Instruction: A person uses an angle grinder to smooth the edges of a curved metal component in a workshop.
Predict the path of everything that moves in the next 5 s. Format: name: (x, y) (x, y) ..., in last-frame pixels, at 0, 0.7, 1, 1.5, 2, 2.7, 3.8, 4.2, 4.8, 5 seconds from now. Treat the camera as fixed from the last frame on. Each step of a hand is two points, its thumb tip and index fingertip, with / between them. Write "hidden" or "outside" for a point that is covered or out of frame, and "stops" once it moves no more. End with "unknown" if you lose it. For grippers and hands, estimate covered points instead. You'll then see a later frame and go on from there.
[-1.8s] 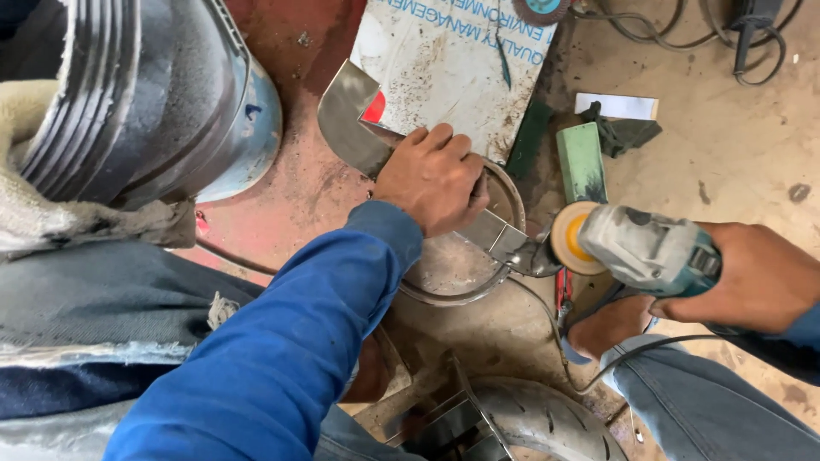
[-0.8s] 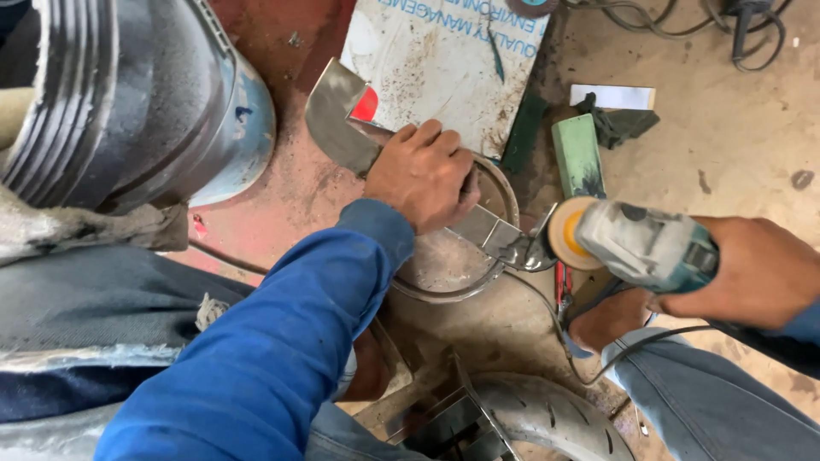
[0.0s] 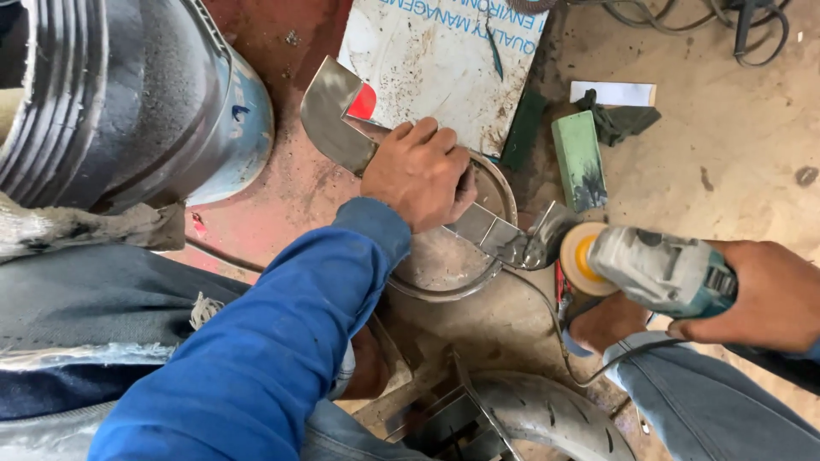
teal angle grinder with polishing disc: (659, 270) (645, 258) (652, 254) (643, 244) (645, 262) (656, 263) (613, 261) (633, 242) (633, 253) (626, 270)
right hand: (671, 333)/(675, 271) (667, 330)/(655, 278) (669, 311)/(670, 239) (658, 306)/(658, 244) (666, 329)/(655, 270) (670, 324)/(665, 264) (635, 327)/(638, 265) (640, 301)/(655, 244) (646, 324)/(641, 254) (647, 340)/(644, 273)

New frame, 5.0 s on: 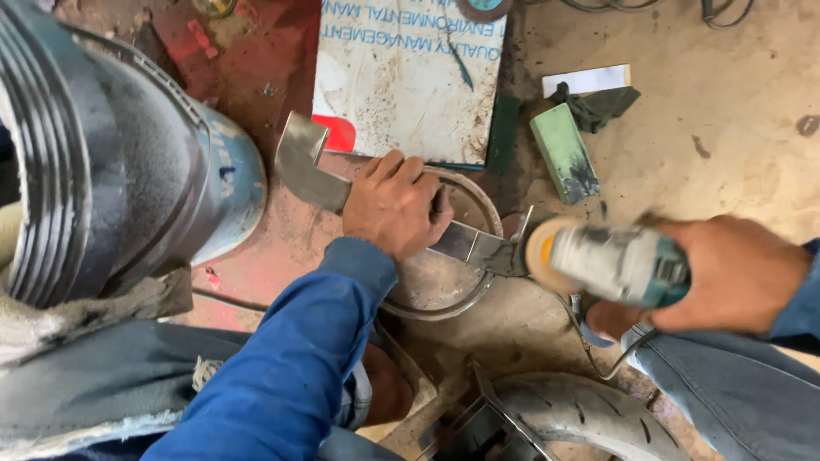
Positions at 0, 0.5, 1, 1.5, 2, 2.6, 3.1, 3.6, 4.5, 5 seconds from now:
teal angle grinder with polishing disc: (618, 262) (634, 251) (614, 283) (611, 303) (647, 255) (613, 287) (608, 294) (628, 273) (641, 251) (621, 274)
right hand: (649, 331)/(637, 262) (649, 319)/(646, 240) (636, 346)/(625, 284) (642, 361)/(616, 292) (661, 323)/(660, 271) (643, 346)/(620, 271) (637, 347)/(617, 252) (655, 338)/(649, 284) (651, 318)/(658, 255) (646, 336)/(640, 279)

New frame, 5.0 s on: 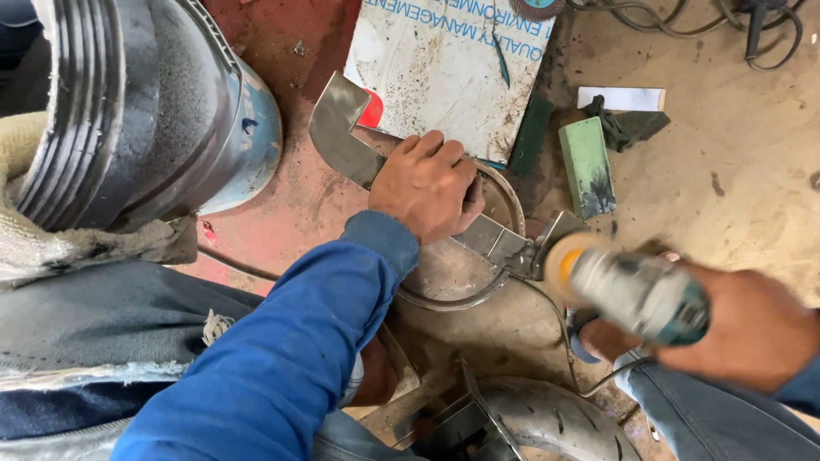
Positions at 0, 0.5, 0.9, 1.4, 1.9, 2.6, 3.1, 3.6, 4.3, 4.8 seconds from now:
teal angle grinder with polishing disc: (635, 293) (627, 320) (635, 310) (687, 249) outside (617, 412) (609, 409) (604, 401) (598, 401) (629, 423)
curved stainless steel handle: (437, 210) (436, 210) (435, 208) (438, 210) (438, 181) (447, 198) (502, 293) (495, 285) (475, 274) (465, 240)
left hand: (480, 182)/(462, 174) (478, 181)/(461, 174) (476, 183)/(463, 173) (479, 178)/(461, 170) (478, 147)/(452, 157) (461, 211)/(459, 179) (519, 295)/(502, 258) (514, 289)/(491, 258) (501, 272)/(468, 249) (485, 240)/(459, 194)
right hand: (652, 357)/(653, 301) (659, 374)/(651, 308) (657, 374)/(643, 296) (686, 310)/(701, 268) outside (633, 397)/(618, 372) (629, 385)/(610, 368) (621, 379)/(604, 360) (618, 374)/(598, 358) (628, 404)/(631, 375)

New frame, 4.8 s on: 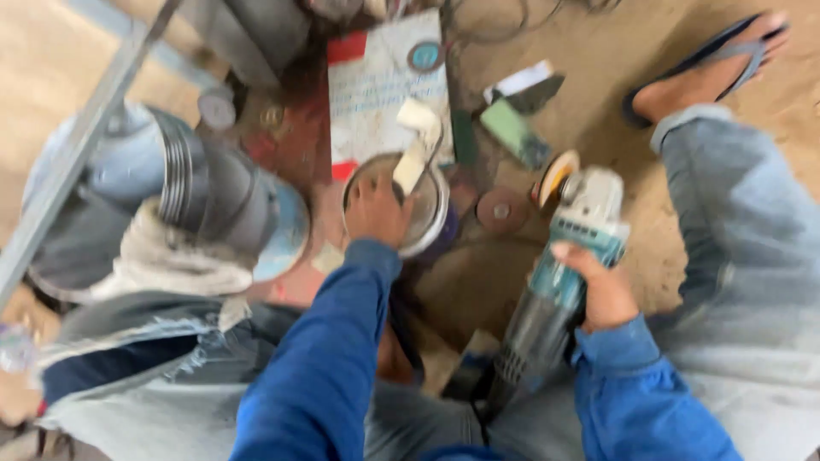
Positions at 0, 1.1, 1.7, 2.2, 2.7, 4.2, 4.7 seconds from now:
teal angle grinder with polishing disc: (564, 271) (591, 276) (594, 269) (578, 274) (573, 252) (492, 210) (511, 205)
curved stainless steel handle: (395, 199) (401, 197) (413, 188) (425, 198) (411, 205) stops
left hand: (413, 196)/(385, 176) (412, 196)/(393, 191) (423, 181)/(421, 190) (422, 189)/(422, 189) (278, 149)/(298, 130) (328, 184)/(308, 151) (325, 161)/(301, 145)
right hand: (534, 246)/(558, 238) (569, 241)/(588, 241) (591, 243)/(609, 226) (564, 247)/(580, 234) (556, 224)/(584, 194) (520, 262)/(521, 256) (559, 248)/(525, 262)

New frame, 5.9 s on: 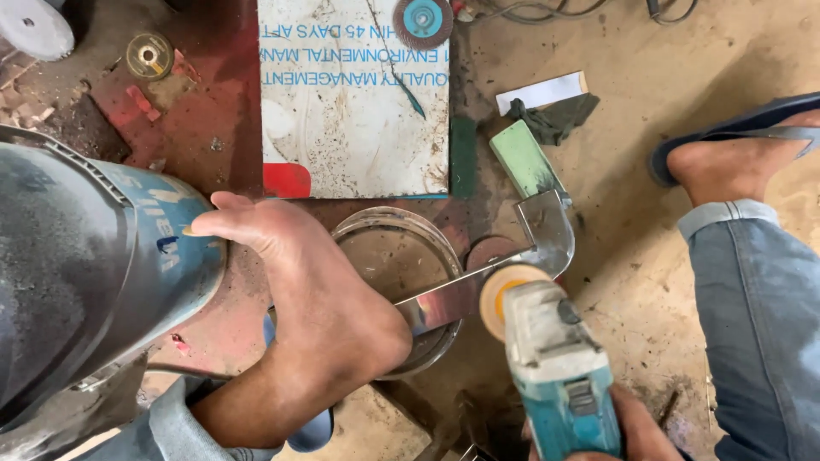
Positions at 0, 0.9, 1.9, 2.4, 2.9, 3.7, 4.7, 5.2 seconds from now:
teal angle grinder with polishing disc: (561, 384) (584, 382) (595, 399) (601, 390) (578, 418) (593, 390) (581, 392) (589, 369)
left hand: (265, 243)/(227, 201) (276, 253)/(229, 211) (303, 283)/(249, 211) (305, 266)/(250, 208) (185, 283)/(220, 218) (297, 305)/(244, 220) (266, 238)/(222, 210) (255, 362)/(227, 243)
right hand: (591, 397)/(539, 400) (580, 416)/(548, 386) (586, 425)/(551, 396) (602, 435)/(567, 402) (585, 458)/(554, 420) (594, 440)/(556, 410) (575, 431)/(555, 387) (566, 408)/(542, 357)

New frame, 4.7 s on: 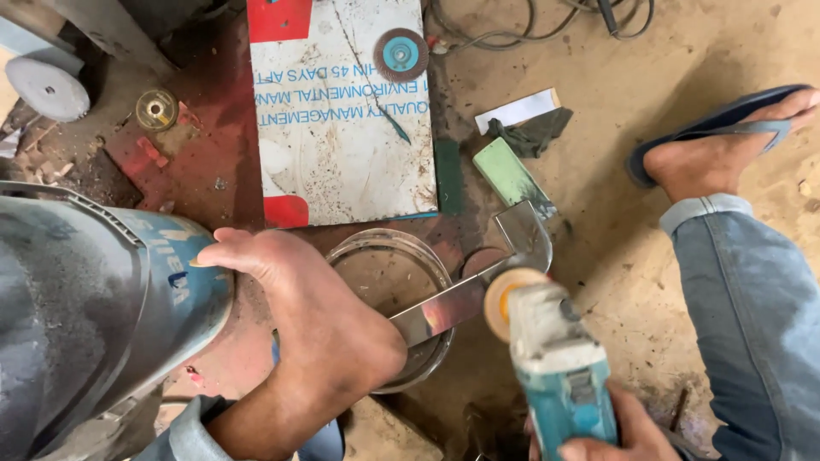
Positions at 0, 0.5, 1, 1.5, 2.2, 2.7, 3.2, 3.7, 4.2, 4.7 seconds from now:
teal angle grinder with polishing disc: (561, 384) (568, 361) (566, 360) (564, 364) (532, 359) (519, 386) (557, 341) (558, 361) (564, 344) (551, 370)
left hand: (260, 263)/(220, 241) (251, 372)/(223, 269) (246, 275)/(218, 295) (247, 366)/(250, 245) (335, 289)/(263, 234) (372, 279)/(350, 210) (326, 267)/(262, 227) (257, 260)/(221, 243) (260, 259)/(222, 227) (256, 259)/(214, 236)
right hand: (567, 425)/(547, 386) (552, 402)/(531, 357) (556, 395)/(537, 356) (561, 408)/(533, 365) (525, 414)/(508, 375) (535, 444)/(514, 390) (535, 397)/(530, 354) (543, 408)/(543, 392) (554, 397)/(538, 374) (548, 402)/(528, 351)

